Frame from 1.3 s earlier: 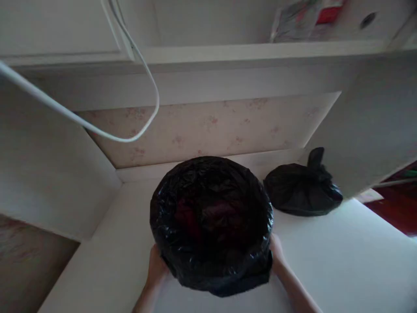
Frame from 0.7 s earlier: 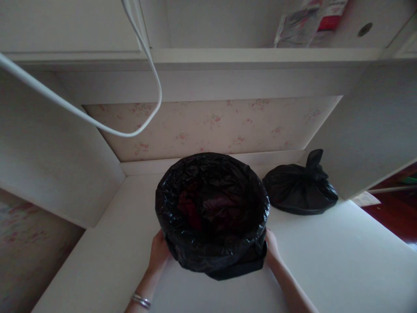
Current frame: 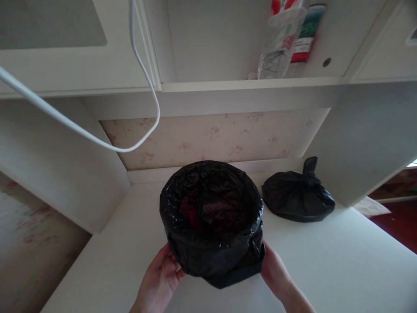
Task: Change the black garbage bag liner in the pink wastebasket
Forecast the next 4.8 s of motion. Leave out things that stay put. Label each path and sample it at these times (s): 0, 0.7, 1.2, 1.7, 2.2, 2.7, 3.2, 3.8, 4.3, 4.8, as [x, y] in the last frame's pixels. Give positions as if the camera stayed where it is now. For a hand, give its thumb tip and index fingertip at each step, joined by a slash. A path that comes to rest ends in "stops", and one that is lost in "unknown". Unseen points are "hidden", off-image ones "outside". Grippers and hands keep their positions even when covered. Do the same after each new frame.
empty black garbage bag: [212, 223] [210, 221] [210, 225] [208, 215] [210, 212] [209, 204] [209, 203] [208, 217] [204, 217] [203, 217]
left hand: [178, 257]/[176, 242] [171, 256]/[172, 248] [176, 270]/[179, 247] [158, 225]/[161, 218] [168, 197]/[174, 197] [171, 174]/[174, 170] [172, 171]/[174, 169] [169, 178]/[173, 177] [173, 182]/[178, 174] [167, 188]/[164, 176]
right hand: [255, 235]/[244, 233] [253, 248]/[246, 246] [253, 248]/[245, 241] [258, 214]/[249, 216] [250, 198]/[248, 205] [241, 171]/[234, 173] [237, 170]/[236, 167] [243, 165]/[238, 167] [237, 178]/[237, 167] [239, 224]/[234, 198]

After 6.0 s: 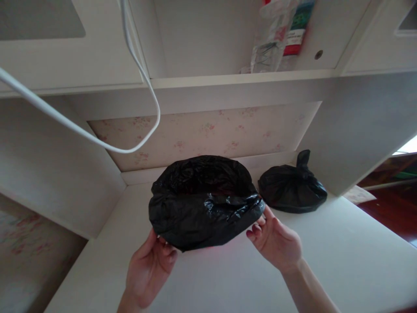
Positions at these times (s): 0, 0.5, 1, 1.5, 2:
empty black garbage bag: [205, 203] [199, 197] [202, 199] [200, 197] [190, 202]
left hand: [159, 237]/[154, 234] [146, 229]/[134, 240] [158, 207]/[158, 207] [158, 193]/[156, 186] [163, 194]/[162, 186]
right hand: [269, 215]/[252, 206] [269, 203]/[258, 192] [250, 179]/[248, 181] [241, 167]/[238, 155] [207, 154]/[194, 141]

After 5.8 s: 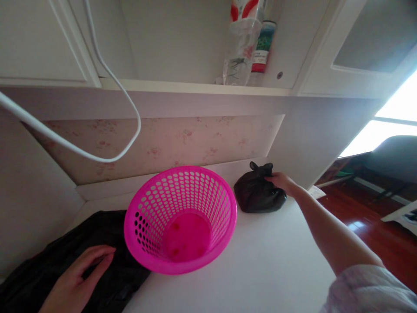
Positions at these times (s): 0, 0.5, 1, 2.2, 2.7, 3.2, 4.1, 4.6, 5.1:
black garbage bag containing trash: [259, 191] [275, 165] [259, 138] [174, 223] [177, 233] [179, 230] [181, 229] [181, 223] [185, 224]
right hand: [263, 177]/[264, 179] [275, 139]/[275, 143] [261, 81]/[257, 78] [171, 209]/[172, 211] [181, 224]/[168, 217] [192, 213]/[185, 218] [189, 215]/[186, 214] [220, 197]/[217, 198] [193, 191]/[190, 195]

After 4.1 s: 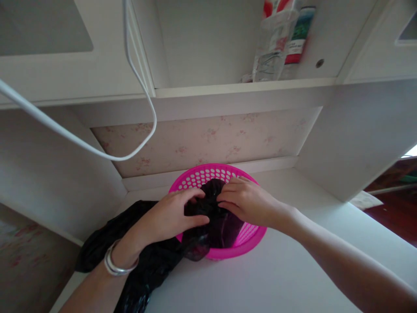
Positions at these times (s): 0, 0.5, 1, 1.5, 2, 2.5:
black garbage bag containing trash: [214, 219] [213, 214] [218, 215] [219, 206] [219, 214] [218, 242]
left hand: [205, 217]/[205, 202] [180, 208]/[182, 211] [187, 220]/[198, 217] [174, 223]/[172, 233] [178, 270]/[180, 270] unknown
right hand: [221, 207]/[217, 206] [252, 192]/[248, 193] [225, 185]/[221, 189] [251, 162]/[248, 165] [238, 201]/[233, 185] [277, 249]/[281, 256]

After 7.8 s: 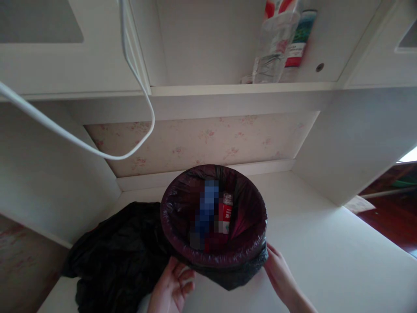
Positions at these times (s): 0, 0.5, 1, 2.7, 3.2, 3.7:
black garbage bag containing trash: [214, 226] [213, 222] [211, 223] [207, 211] [208, 213] [217, 224]
right hand: [254, 242]/[246, 242] [251, 215]/[243, 220] [250, 204]/[245, 205] [260, 172]/[256, 157] [271, 178]/[268, 182] unknown

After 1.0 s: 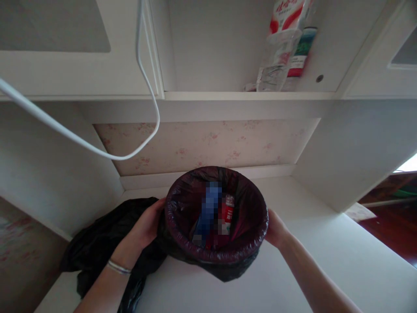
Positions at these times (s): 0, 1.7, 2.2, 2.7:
black garbage bag containing trash: [214, 223] [211, 210] [211, 212] [219, 224]
left hand: [174, 201]/[179, 202] [165, 174]/[165, 168] [159, 188]/[162, 182] [146, 186]/[153, 187]
right hand: [251, 206]/[247, 207] [262, 175]/[258, 160] [273, 180]/[270, 185] unknown

